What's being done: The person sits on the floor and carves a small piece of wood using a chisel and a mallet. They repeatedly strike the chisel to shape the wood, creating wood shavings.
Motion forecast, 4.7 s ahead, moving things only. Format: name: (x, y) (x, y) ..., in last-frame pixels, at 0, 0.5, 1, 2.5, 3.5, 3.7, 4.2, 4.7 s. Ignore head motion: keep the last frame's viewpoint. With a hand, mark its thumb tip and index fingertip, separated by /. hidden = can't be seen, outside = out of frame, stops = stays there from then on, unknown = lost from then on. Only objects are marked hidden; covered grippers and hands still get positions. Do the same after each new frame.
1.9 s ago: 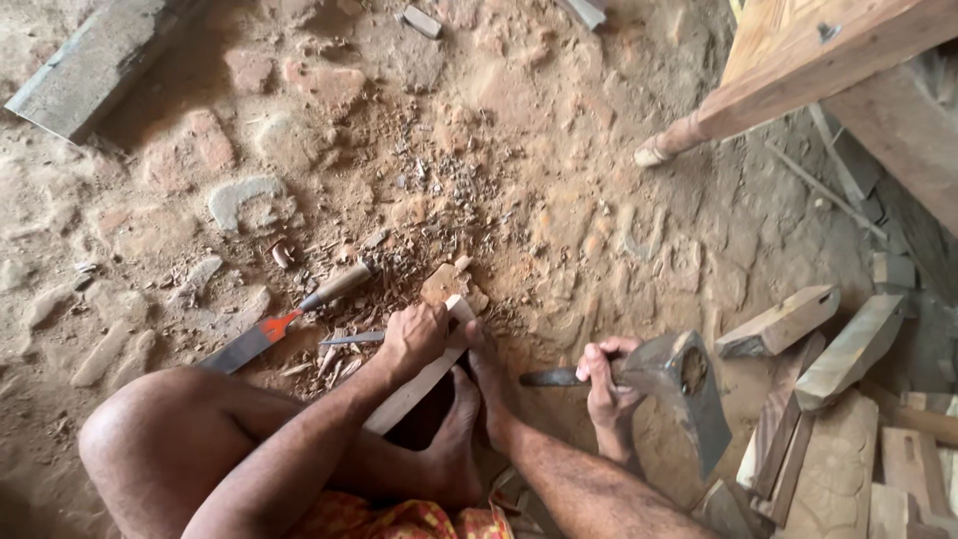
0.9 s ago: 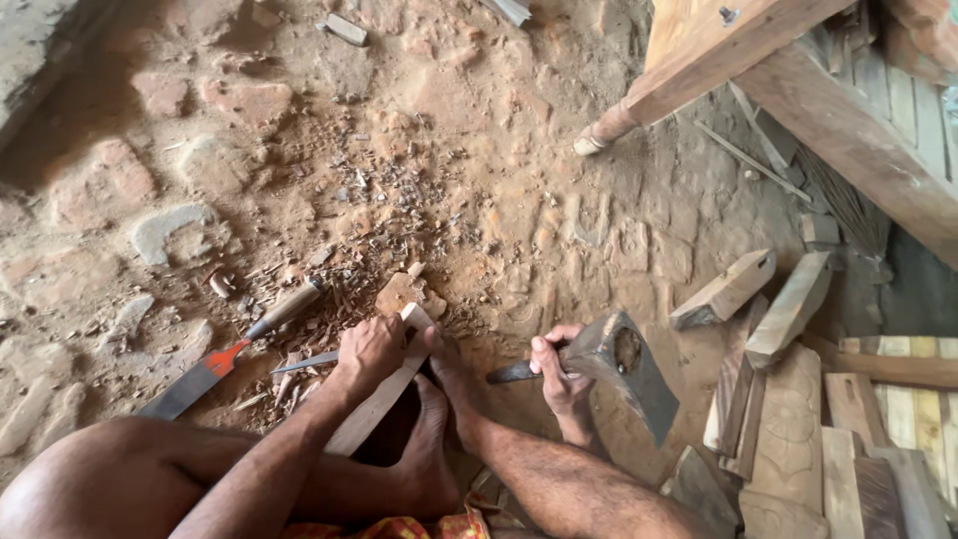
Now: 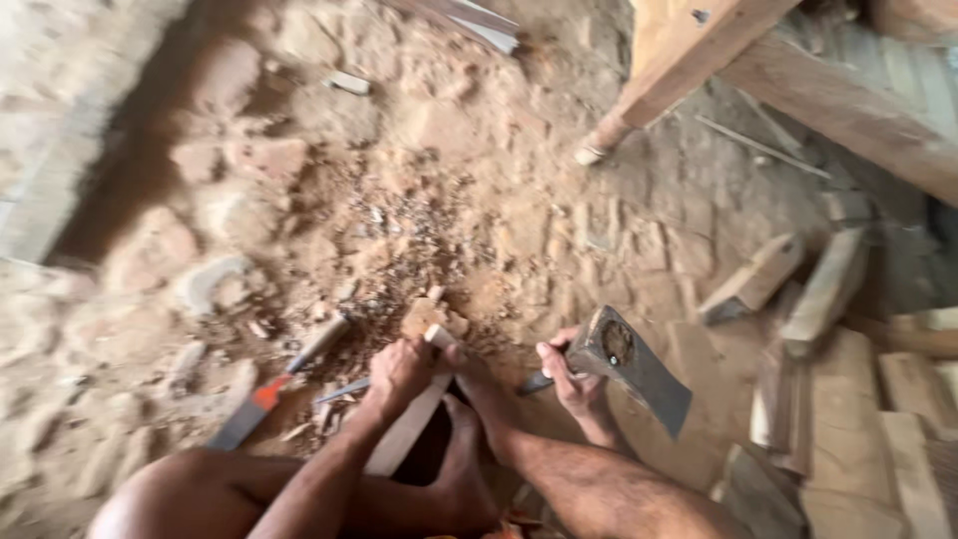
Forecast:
adze with iron head and dark handle: (603, 355) (603, 354) (595, 363) (605, 363) (613, 365) (628, 368) (655, 403) (659, 407)
narrow chisel with wooden handle: (352, 389) (351, 389) (349, 394) (350, 395) (356, 389) (351, 389) (424, 351) (456, 375)
left hand: (437, 349)/(426, 349) (426, 353)/(419, 351) (426, 355)/(419, 359) (446, 343)/(424, 340) (433, 350)/(428, 339) (445, 341)/(432, 332) (464, 359)/(445, 364) (489, 395)/(470, 388)
right hand: (546, 349)/(560, 344) (545, 350)/(558, 344) (537, 357)/(550, 350) (545, 357)/(561, 349) (550, 360)/(561, 354) (562, 370)/(572, 359) (581, 395)/(598, 384) (587, 408)/(597, 390)

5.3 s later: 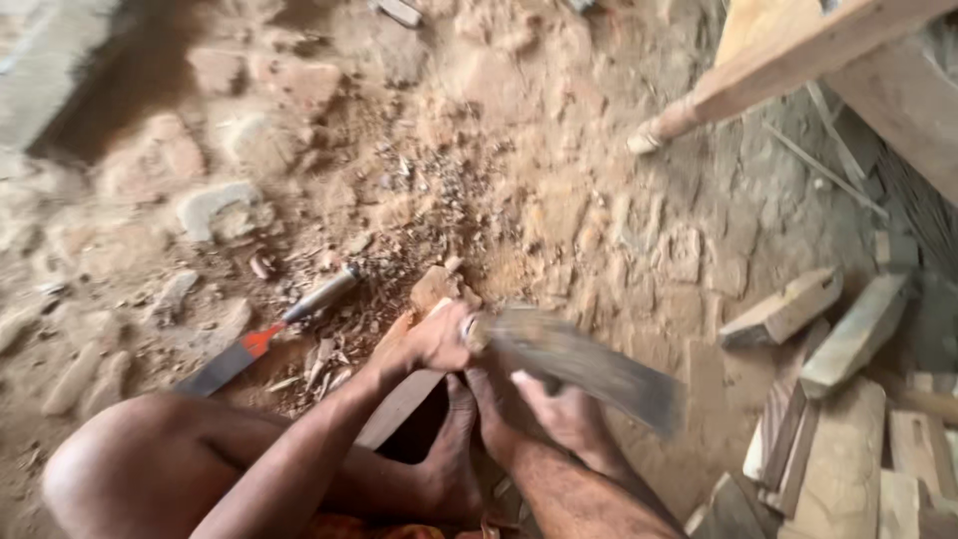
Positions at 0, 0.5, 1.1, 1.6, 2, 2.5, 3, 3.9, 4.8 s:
adze with iron head and dark handle: (557, 359) (535, 347) (628, 374) (652, 376) (661, 390) (672, 425) (692, 460) (671, 402) (548, 334)
narrow chisel with wooden handle: (476, 332) (473, 337) (502, 300) (494, 295) (495, 327) (424, 421) (431, 324) (449, 366) (471, 340)
pale wood piece with mortise slot: (404, 397) (404, 397) (411, 348) (404, 356) (399, 371) (417, 370) (402, 410) stops
left hand: (493, 358)/(497, 337) (492, 354)/(508, 324) (525, 308)/(511, 313) (513, 312)/(495, 318) (513, 339)/(499, 335) (462, 434)/(438, 447) (488, 343)/(455, 339) (488, 381)/(472, 375) (485, 355)/(488, 342)
right hand: (533, 373)/(543, 358) (525, 369)/(536, 356) (562, 362)/(579, 354) (576, 355)/(592, 349) (578, 366)/(591, 364) (461, 351)/(471, 341) (459, 360)/(469, 355) (576, 398)/(591, 374) (522, 380)/(535, 366)

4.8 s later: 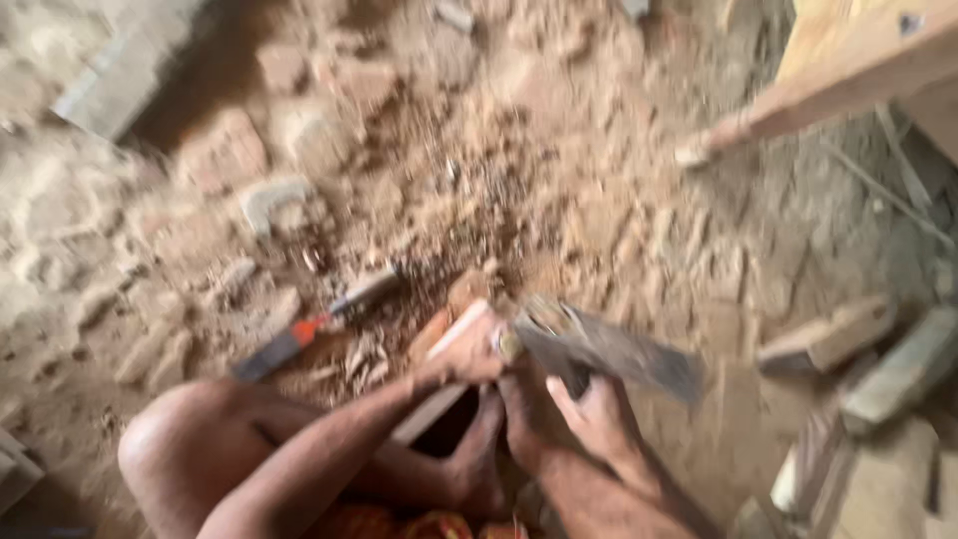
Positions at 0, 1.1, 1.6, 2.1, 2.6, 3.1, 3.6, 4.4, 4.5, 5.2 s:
adze with iron head and dark handle: (584, 344) (739, 455) (722, 433) (509, 388) (783, 535) outside (811, 466) (770, 508) (780, 501) (755, 424)
narrow chisel with wooden handle: (507, 344) (469, 331) (481, 363) (467, 344) (454, 325) (477, 341) (488, 358) (475, 341) (471, 337) (488, 363)
left hand: (520, 360)/(524, 348) (512, 335)/(493, 333) (512, 376)/(495, 367) (487, 385)/(491, 366) (494, 346)/(480, 351) (520, 351)/(500, 353) (520, 371)/(508, 368) (514, 351)/(496, 357) (511, 353)/(492, 358) (525, 375)/(510, 364)
right hand: (555, 388)/(569, 375) (639, 404)/(667, 402) (625, 385)/(652, 379) (501, 366)/(498, 346) (491, 372)/(496, 353) (490, 369)/(501, 359) (490, 375)/(502, 366) (490, 375)/(506, 372) (486, 367)/(503, 363) (625, 399)/(656, 386)

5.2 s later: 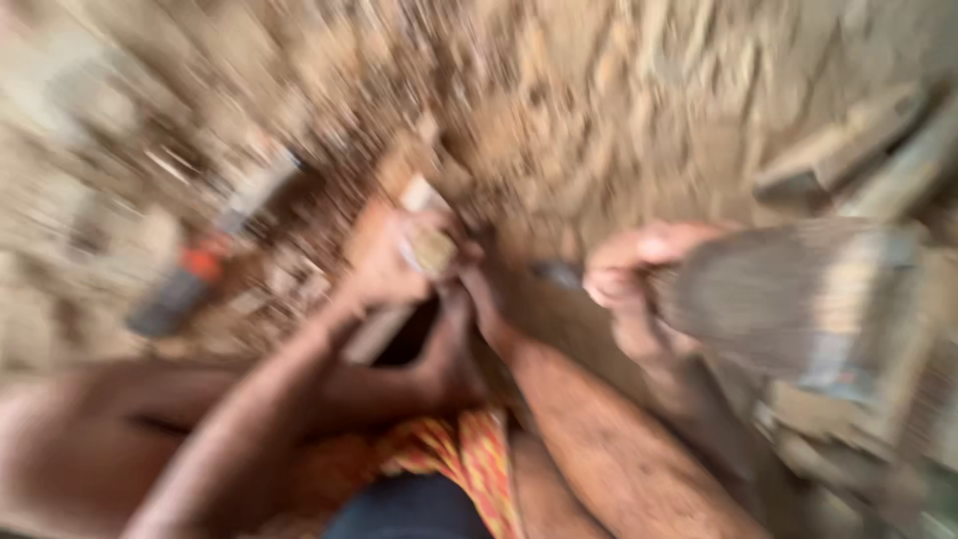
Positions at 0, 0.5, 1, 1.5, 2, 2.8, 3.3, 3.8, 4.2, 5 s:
adze with iron head and dark handle: (763, 292) (559, 262) (629, 283) (561, 238) (634, 293) (664, 245) (569, 250) (736, 284) (750, 291) (818, 302)
narrow chisel with wooden handle: (431, 250) (408, 237) (417, 229) (427, 223) (422, 193) (435, 223) (419, 193) (445, 237) (459, 275) (507, 259)
left hand: (478, 257)/(459, 246) (439, 224)/(430, 227) (456, 232)/(441, 236) (464, 240)/(455, 230) (474, 212)/(448, 225) (474, 226)/(454, 230) (455, 210)/(466, 197) (459, 249)/(446, 224) (543, 339)/(541, 314) (518, 266)/(516, 250)
right hand: (599, 277)/(637, 257) (499, 266)/(501, 247) (540, 242)/(568, 241) (508, 246)/(508, 235) (556, 276)/(570, 259) (572, 239)/(600, 213) (503, 266)/(511, 241) (645, 249)/(671, 241) (664, 258)/(690, 252) (495, 257)/(501, 246)

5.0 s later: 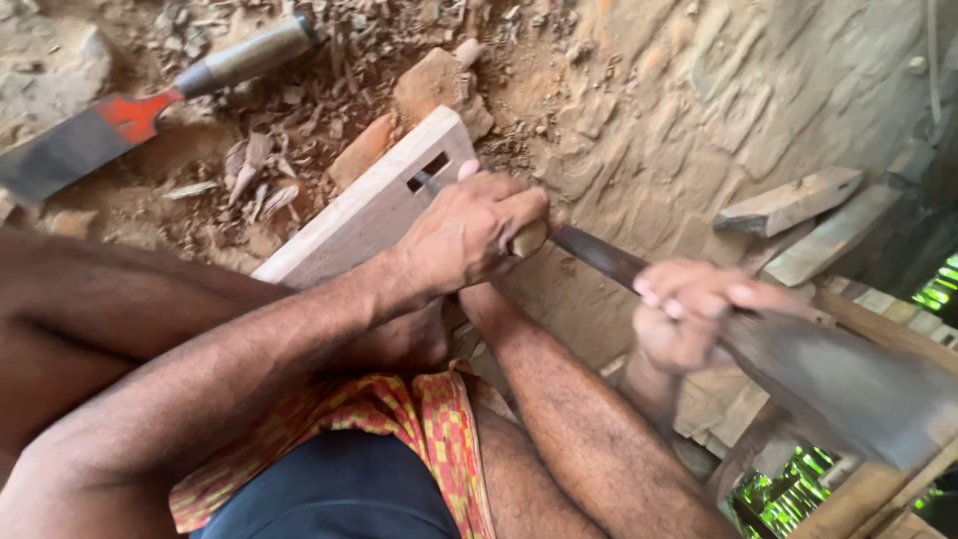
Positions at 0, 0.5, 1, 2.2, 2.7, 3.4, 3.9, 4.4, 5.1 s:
adze with iron head and dark handle: (778, 352) (686, 320) (713, 366) (587, 362) (483, 275) (706, 356) (710, 387) (602, 212) (675, 199)
narrow chisel with wooden handle: (516, 234) (500, 192) (445, 178) (403, 178) (420, 178) (446, 178) (499, 166) (490, 150) (503, 130)
left hand: (525, 244)/(530, 227) (511, 241)/(518, 199) (489, 213)/(469, 197) (449, 213)/(414, 200) (421, 234)/(395, 219) (478, 212)/(457, 189) (517, 197)/(508, 165) (514, 167)/(512, 139) (517, 152)/(501, 138)
right hand: (484, 222)/(497, 213) (565, 263)/(591, 255) (623, 298)/(654, 303) (529, 268)/(550, 275) (474, 218)/(492, 225) (631, 276)/(654, 289) (643, 300)/(676, 309) (543, 237)/(562, 232) (609, 226)/(616, 229)

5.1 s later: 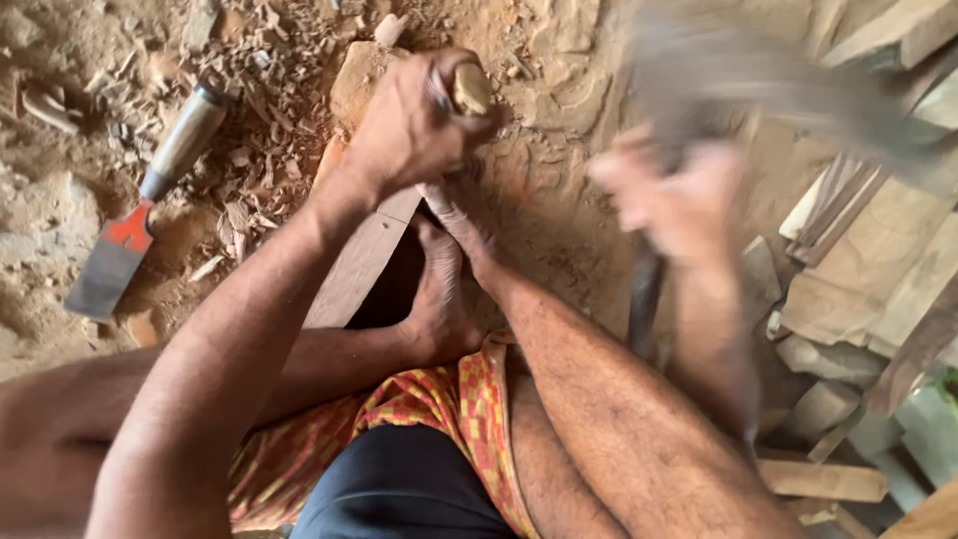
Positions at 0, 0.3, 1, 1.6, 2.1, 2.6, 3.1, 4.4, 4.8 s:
adze with iron head and dark handle: (704, 90) (710, 127) (730, 238) (736, 325) (820, 189) (755, 192) (754, 45) (790, 323) (764, 323)
narrow chisel with wooden handle: (469, 88) (455, 56) (432, 71) (369, 142) (460, 130) (482, 67) (487, 57) (300, 168) (336, 204)
left hand: (490, 107)/(473, 96) (479, 91)/(468, 67) (487, 56)/(456, 21) (424, 167)/(400, 166) (502, 151)/(470, 144) (508, 104)/(493, 89) (500, 85)/(497, 78) (389, 161)/(349, 164) (407, 195)/(373, 198)

